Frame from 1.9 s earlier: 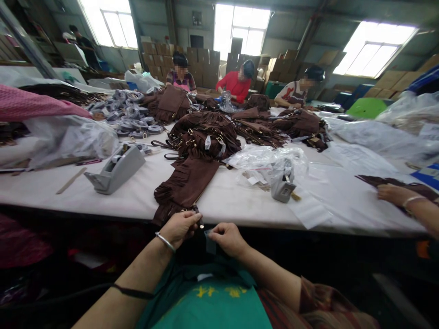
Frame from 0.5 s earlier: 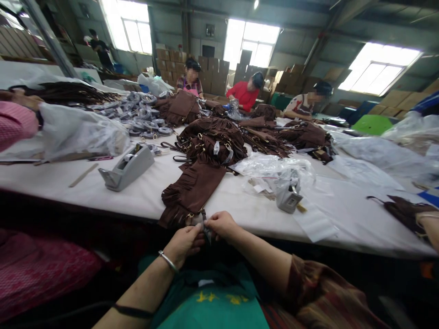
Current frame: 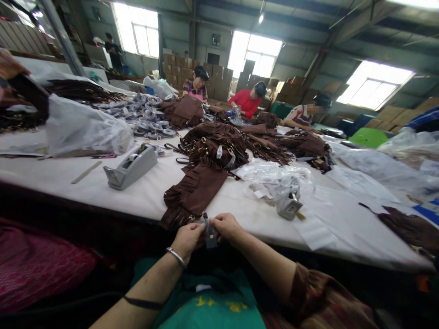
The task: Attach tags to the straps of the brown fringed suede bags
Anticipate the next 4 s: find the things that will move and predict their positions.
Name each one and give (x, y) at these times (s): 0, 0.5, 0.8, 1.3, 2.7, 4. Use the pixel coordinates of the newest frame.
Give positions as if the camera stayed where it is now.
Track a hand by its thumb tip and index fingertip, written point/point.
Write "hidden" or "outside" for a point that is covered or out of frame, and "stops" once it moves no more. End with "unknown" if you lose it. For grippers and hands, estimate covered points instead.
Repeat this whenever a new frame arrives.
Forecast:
short clear plastic sleeve: (210, 236) (208, 234) (208, 229) (209, 228) (207, 230) (205, 228)
right hand: (210, 219)/(211, 227) (210, 222)/(211, 226) (209, 219)/(209, 223) (210, 216)/(209, 222) (205, 214)/(203, 218) (204, 215)/(201, 218)

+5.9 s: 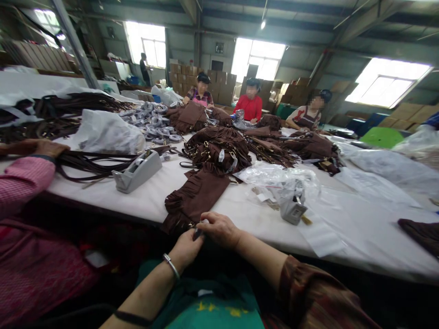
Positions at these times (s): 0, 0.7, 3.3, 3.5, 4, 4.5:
right hand: (206, 231)/(197, 226) (200, 234)/(201, 233) (255, 230)/(253, 235) (212, 234)/(212, 239) (204, 233)/(205, 237) (200, 231)/(204, 235)

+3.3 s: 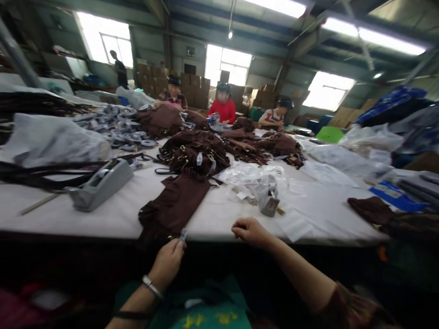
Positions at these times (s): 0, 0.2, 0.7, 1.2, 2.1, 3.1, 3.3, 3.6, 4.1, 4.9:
short clear plastic sleeve: hidden (182, 239) (181, 241) (181, 238) (187, 243) (185, 248) (184, 245) (185, 256) (184, 258) (184, 248)
right hand: (236, 231)/(235, 236) (193, 244)/(194, 249) (184, 244)/(186, 248) (180, 242)/(185, 246) unknown

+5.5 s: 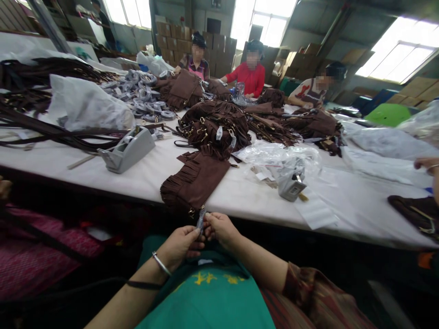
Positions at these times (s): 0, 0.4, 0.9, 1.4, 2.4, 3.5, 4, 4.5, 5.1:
brown fringed suede bag: (195, 180) (194, 183) (194, 185) (197, 181) (193, 165) hidden hidden hidden (191, 169)
short clear plastic sleeve: (201, 220) (204, 226) (213, 218) (220, 207) (224, 182) stops
long clear plastic sleeve: hidden hidden hidden hidden hidden (245, 151) (246, 151) (252, 169) (222, 203)
left hand: (203, 228)/(204, 232) (201, 226)/(199, 234) (186, 204)/(189, 204) (179, 188)/(175, 197) (204, 194)/(204, 198) unknown
right hand: (204, 214)/(203, 221) (200, 214)/(205, 222) (201, 197)/(204, 203) (211, 177)/(212, 182) (215, 208)/(221, 201) (252, 156)/(247, 153) (255, 151)/(252, 152) (251, 172)/(253, 179) (230, 202)/(232, 207)

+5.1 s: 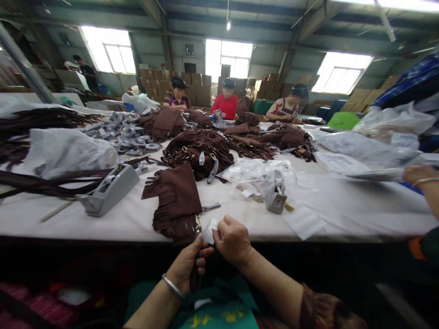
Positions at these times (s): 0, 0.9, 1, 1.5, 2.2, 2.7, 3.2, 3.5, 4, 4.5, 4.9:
long clear plastic sleeve: (210, 231) (214, 254) (217, 257) (212, 258) (209, 254) (216, 264) (207, 270) (206, 267) (204, 262) (204, 258) (216, 247)
left hand: (201, 233)/(205, 245) (206, 256)/(204, 261) (205, 262)/(204, 268) (208, 242)/(207, 241) (209, 247)/(209, 247) (210, 234)/(208, 240) (208, 252)/(209, 261) (203, 246)/(205, 257) (199, 232)/(203, 241) (202, 227)/(203, 235) (200, 224)/(199, 224)
right hand: (217, 229)/(221, 234) (211, 247)/(213, 256) (215, 250)/(217, 257) (212, 261)/(214, 263) (209, 259)/(207, 258) (207, 243)/(213, 249) (202, 225)/(205, 233) (197, 224)/(201, 227) (198, 221)/(205, 224) (203, 224)/(207, 228) (202, 217)/(203, 222)

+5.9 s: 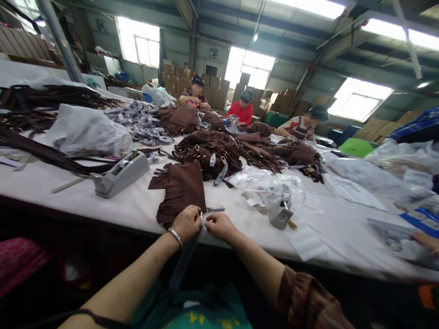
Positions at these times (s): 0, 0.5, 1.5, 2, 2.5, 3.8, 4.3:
brown fringed suede bag: (181, 190) (181, 190) (182, 198) (184, 198) (181, 200) hidden hidden
long clear plastic sleeve: (187, 256) (196, 248) (211, 255) (204, 252) (184, 259) hidden hidden
left hand: (198, 217)/(199, 221) (197, 216)/(196, 217) (212, 235)/(212, 238) (213, 235)/(212, 238) (198, 236)/(196, 246) unknown
right hand: (207, 223)/(205, 223) (205, 213)/(202, 215) (207, 229)/(207, 235) (216, 232)/(207, 227) (198, 239)/(194, 238) (293, 203)/(293, 207) (290, 213)/(288, 215)

